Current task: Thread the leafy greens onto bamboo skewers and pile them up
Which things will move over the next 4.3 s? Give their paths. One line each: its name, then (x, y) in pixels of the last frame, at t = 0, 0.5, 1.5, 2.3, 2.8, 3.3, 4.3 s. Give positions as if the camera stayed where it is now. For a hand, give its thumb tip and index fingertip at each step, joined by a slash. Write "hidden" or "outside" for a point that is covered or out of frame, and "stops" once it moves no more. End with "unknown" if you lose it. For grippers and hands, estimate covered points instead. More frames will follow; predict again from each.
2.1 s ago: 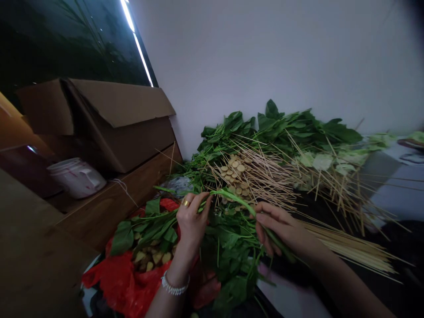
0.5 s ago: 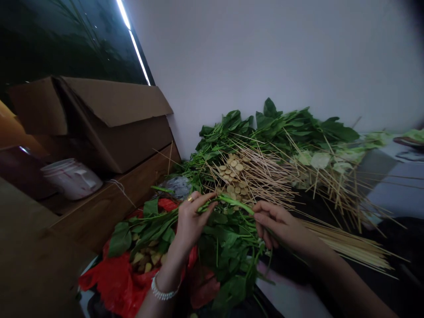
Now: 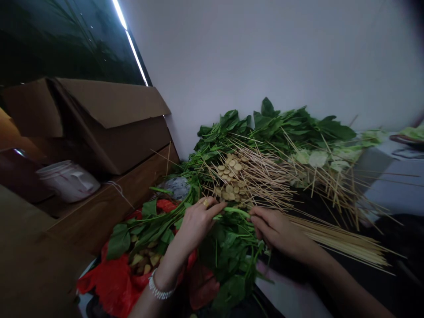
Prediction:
leafy green stalk: (238, 212) (240, 226) (248, 201) (255, 219) hidden hidden hidden
thick leafy green stalk: hidden hidden hidden (177, 214) (176, 209) (170, 201) (230, 198)
left hand: (219, 213)/(227, 204) (240, 234)/(238, 228) (218, 206)/(223, 209) (254, 237)/(255, 235) (187, 189)/(186, 190) (184, 192)/(185, 190) (230, 218)/(234, 211)
right hand: (249, 217)/(255, 230) (244, 228)/(245, 236) (264, 202)/(258, 208) (256, 205)/(255, 202) (255, 206)/(253, 195) (255, 206)/(251, 196) (244, 216)/(241, 215)

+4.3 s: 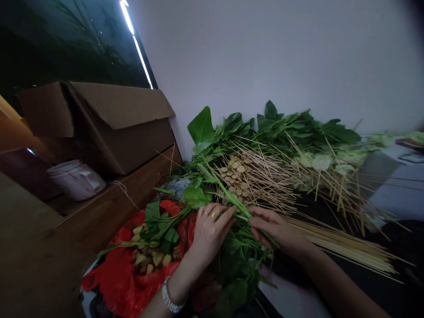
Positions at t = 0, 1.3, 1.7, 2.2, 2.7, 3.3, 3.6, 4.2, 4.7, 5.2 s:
thick leafy green stalk: (233, 200) (243, 205) (250, 215) (249, 220) (249, 220) (253, 223) (253, 223) (257, 226) (254, 224) (250, 223)
thin stalk with broad leaves: hidden hidden hidden hidden (182, 224) (188, 184) (190, 209) (255, 177) (239, 186) (215, 212)
left hand: (233, 219)/(237, 213) (215, 200)/(220, 194) (199, 194)/(205, 197) (244, 222)/(240, 216) (214, 198)/(217, 210) (201, 181)/(201, 180) (184, 183)/(187, 181) (237, 207)/(237, 205) (216, 199)/(215, 200) (259, 230)/(255, 232)
right hand: (247, 218)/(244, 217) (255, 223)/(249, 226) (262, 232)/(255, 233) (260, 236)/(252, 237) (265, 241)/(256, 243) (270, 242)/(260, 244) (267, 242)/(258, 244) (257, 245)/(251, 243) (260, 237)/(259, 238) (254, 236)/(256, 240)

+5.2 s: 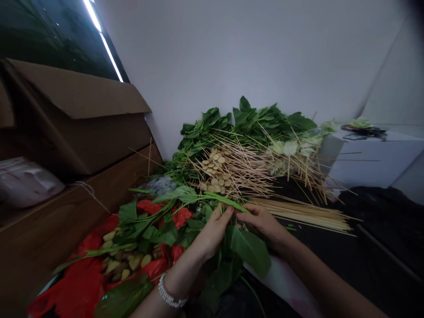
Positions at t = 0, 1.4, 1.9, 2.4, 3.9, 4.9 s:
thick leafy green stalk: (230, 202) (238, 192) (237, 193) (231, 199) (233, 201) (235, 197)
thin stalk with broad leaves: (195, 198) (188, 204) (202, 201) (194, 211) (208, 212) (173, 189)
left hand: (238, 207)/(236, 211) (174, 211)/(178, 207) (195, 207)/(201, 194) (191, 211)/(194, 213) (214, 208)/(217, 212) (168, 185)/(173, 186)
right hand: (235, 215)/(237, 220) (243, 201)/(242, 208) (240, 205)/(243, 213) (236, 210)/(239, 218) (237, 210)/(235, 217) (243, 203)/(239, 213)

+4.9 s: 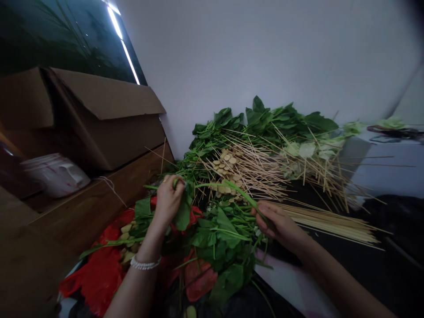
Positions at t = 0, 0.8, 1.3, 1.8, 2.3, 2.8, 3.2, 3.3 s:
thick leafy green stalk: (247, 198) (242, 199) (253, 191) (258, 191) (251, 197) stops
thin stalk with broad leaves: (185, 187) (219, 206) (195, 191) hidden hidden hidden hidden hidden
left hand: (182, 183)/(185, 184) (225, 195)/(228, 191) (203, 177)/(208, 181) (262, 241)/(256, 207) (180, 233)/(184, 230) (165, 231)/(163, 230) (170, 236)/(170, 232) (175, 233)/(176, 227)
right hand: (256, 205)/(251, 215) (251, 211)/(247, 220) (262, 202)/(257, 209) (264, 200)/(260, 205) (258, 206)/(253, 209) (256, 207)/(252, 212) stops

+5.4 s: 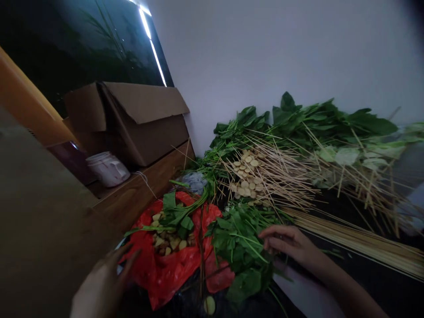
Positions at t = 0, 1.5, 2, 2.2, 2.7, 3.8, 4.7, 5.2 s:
bunch of leafy green stalks: (183, 213) (183, 213) (189, 202) (189, 200) (181, 185) (231, 173) (247, 176) (251, 181)
right hand: (266, 240)/(259, 239) (270, 229)/(264, 232) (268, 231)/(262, 234) (270, 231)/(264, 233) (270, 224)/(265, 223) (251, 201)/(247, 202) (274, 204)/(272, 216) (273, 207)/(272, 219)

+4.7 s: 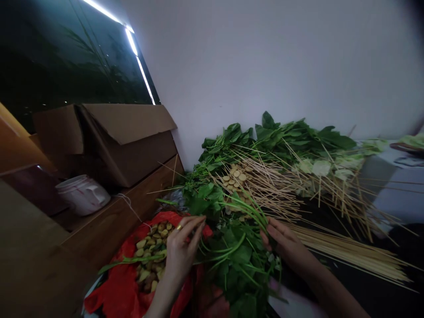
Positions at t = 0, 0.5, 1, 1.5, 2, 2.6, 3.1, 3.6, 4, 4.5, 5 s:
bunch of leafy green stalks: (235, 205) (239, 209) (249, 203) (250, 204) (250, 203) (255, 202) (247, 212) (245, 213) (250, 201) (247, 197) (243, 206)
left hand: (204, 226)/(208, 222) (218, 214)/(221, 210) (207, 214)/(211, 218) (256, 236)/(258, 229) (250, 236)/(253, 240) (215, 205)/(220, 210) (249, 235)/(248, 235) (248, 236)/(253, 240) (229, 215)/(229, 225) (221, 209)/(221, 204) (213, 212)/(216, 214)
right hand: (264, 224)/(263, 236) (264, 227)/(263, 239) (262, 226)/(260, 229) (259, 231)/(257, 229) (258, 232)/(253, 228) (263, 229)/(260, 229) (260, 237)/(252, 236) (261, 238)/(251, 234) (266, 226)/(264, 226) (272, 222)/(268, 223) (267, 222)/(265, 224)

